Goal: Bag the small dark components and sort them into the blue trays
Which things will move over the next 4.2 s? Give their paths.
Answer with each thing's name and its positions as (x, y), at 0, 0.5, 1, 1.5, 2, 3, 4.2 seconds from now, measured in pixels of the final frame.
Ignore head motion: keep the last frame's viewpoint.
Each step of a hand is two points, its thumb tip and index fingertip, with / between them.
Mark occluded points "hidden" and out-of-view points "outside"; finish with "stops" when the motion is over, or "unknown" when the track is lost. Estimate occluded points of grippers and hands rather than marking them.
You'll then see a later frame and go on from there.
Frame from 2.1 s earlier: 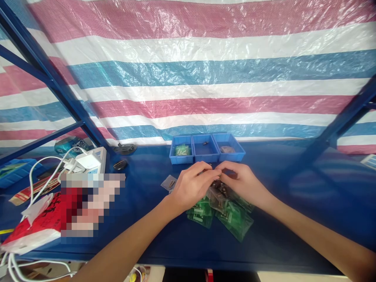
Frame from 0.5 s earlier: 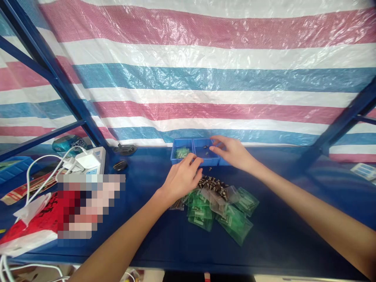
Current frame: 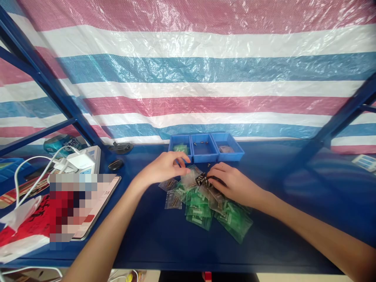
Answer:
small green bag of parts: (190, 175) (189, 175) (193, 168) (194, 166) (195, 173) (205, 171) (211, 176)
left hand: (189, 171)/(190, 165) (190, 180)/(187, 170) (193, 180)/(189, 169) (193, 168)/(193, 159) (198, 166)/(195, 163) (169, 188)/(167, 177) (219, 193)/(214, 163)
right hand: (210, 179)/(206, 180) (205, 211)/(196, 194) (204, 202)/(197, 189) (205, 200)/(197, 187) (209, 176)/(206, 174) (212, 169)/(211, 174) (214, 165)/(210, 169)

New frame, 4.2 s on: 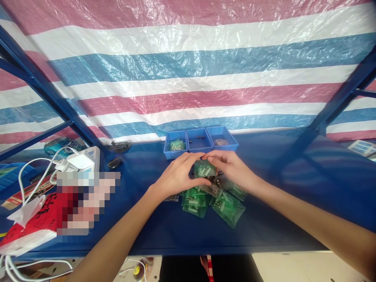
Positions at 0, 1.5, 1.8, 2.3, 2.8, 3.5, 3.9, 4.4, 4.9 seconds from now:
small green bag of parts: (204, 168) (201, 161) (203, 160) (200, 161) (200, 161) (203, 158) (199, 153) (197, 157) (200, 157)
left hand: (212, 184)/(207, 155) (205, 169)/(202, 157) (207, 173)/(198, 166) (206, 171)/(189, 174) (198, 157)/(188, 161) (199, 164)/(202, 154) (199, 160)/(188, 167) (200, 164)/(200, 154) (199, 159)/(196, 148)
right hand: (206, 157)/(203, 161) (205, 159)/(204, 159) (205, 158)/(209, 163) (202, 162)/(210, 170) (204, 161)/(214, 170) (209, 155)/(213, 169) (209, 155)/(207, 160) (206, 159)/(202, 152) (204, 160)/(214, 168)

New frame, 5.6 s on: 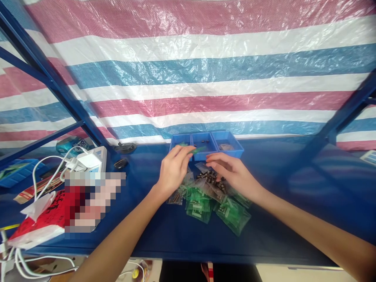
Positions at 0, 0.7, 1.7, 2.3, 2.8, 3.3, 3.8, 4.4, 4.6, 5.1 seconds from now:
small green bag of parts: (196, 150) (182, 147) stops
left hand: (189, 155)/(195, 150) (185, 155)/(185, 153) (198, 166)/(202, 165) (205, 171)/(206, 172) (205, 173)/(204, 174) (209, 174)/(206, 174) (207, 167)/(208, 165) (208, 166)/(206, 174) (210, 168)/(208, 175) (212, 169)/(206, 171)
right hand: (211, 164)/(206, 163) (210, 176)/(204, 177) (212, 176)/(208, 179) (210, 169)/(209, 169) (208, 169)/(204, 167) (207, 168)/(208, 175) (208, 165)/(207, 173) (209, 168)/(208, 169) (210, 166)/(207, 167) (209, 169)/(206, 171)

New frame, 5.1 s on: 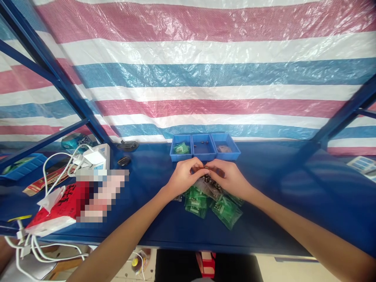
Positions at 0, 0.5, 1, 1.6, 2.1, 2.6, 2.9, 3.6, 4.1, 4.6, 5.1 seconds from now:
small dark component: (204, 167) (209, 169) (206, 168) (203, 171) (206, 149) (204, 142) stops
left hand: (210, 170)/(204, 172) (209, 170)/(211, 168) (207, 172)/(209, 169) (209, 174)/(207, 174) (196, 165)/(198, 162) (193, 166)/(196, 164) (194, 168)/(201, 161) (197, 163)/(199, 165) (204, 169)/(206, 159) (202, 170)/(206, 160) (205, 169)/(205, 170)
right hand: (207, 170)/(205, 171) (207, 169)/(209, 177) (207, 169)/(207, 177) (207, 177)/(203, 177) (209, 150)/(205, 152) (210, 167)/(207, 167) (208, 169)/(202, 167) (206, 170)/(203, 169) (207, 168)/(204, 168) (208, 168)/(205, 170) (211, 166)/(207, 167)

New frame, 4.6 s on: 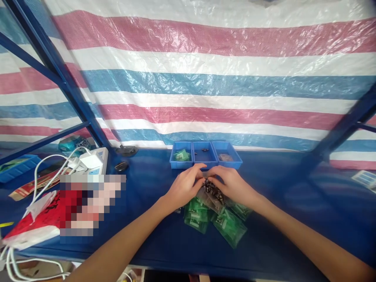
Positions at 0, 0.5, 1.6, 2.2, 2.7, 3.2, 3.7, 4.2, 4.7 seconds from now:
small clear plastic bag: (204, 174) (206, 172) (205, 174) (205, 174) (204, 173) (205, 170) (226, 150) (226, 156) (226, 156)
left hand: (204, 178)/(208, 167) (206, 177)/(206, 179) (205, 176)/(203, 179) (203, 176)/(205, 173) (201, 172)/(199, 160) (200, 171)/(203, 172) (199, 172)/(202, 164) (197, 175)/(201, 171) (201, 180)/(203, 180)
right hand: (210, 176)/(207, 178) (213, 175)/(209, 175) (208, 174)/(211, 180) (207, 174)/(208, 181) (209, 171)/(205, 173) (210, 173)/(206, 173) (229, 150)/(228, 149) (210, 180)/(207, 181) (210, 179)/(209, 183)

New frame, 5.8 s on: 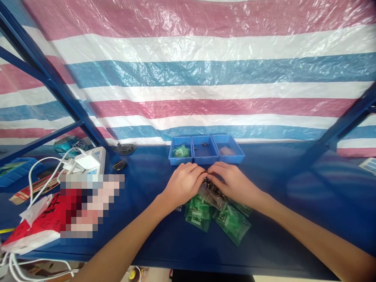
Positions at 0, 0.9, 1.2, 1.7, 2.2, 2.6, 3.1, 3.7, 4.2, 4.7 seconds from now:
small dark component: (206, 172) (205, 168) (205, 169) (204, 169) (205, 168) (206, 169) (207, 145) stops
left hand: (205, 173)/(205, 173) (203, 166)/(202, 174) (205, 169)/(201, 179) (206, 172)/(206, 171) (205, 169)/(202, 177) (206, 169)/(208, 176) (197, 167)/(201, 163) (200, 176)/(202, 177) stops
right hand: (210, 174)/(208, 177) (209, 173)/(204, 168) (206, 173)/(205, 174) (209, 168)/(209, 177) (207, 173)/(204, 171) (209, 172)/(205, 170) (210, 151)/(206, 144) (210, 176)/(207, 178) stops

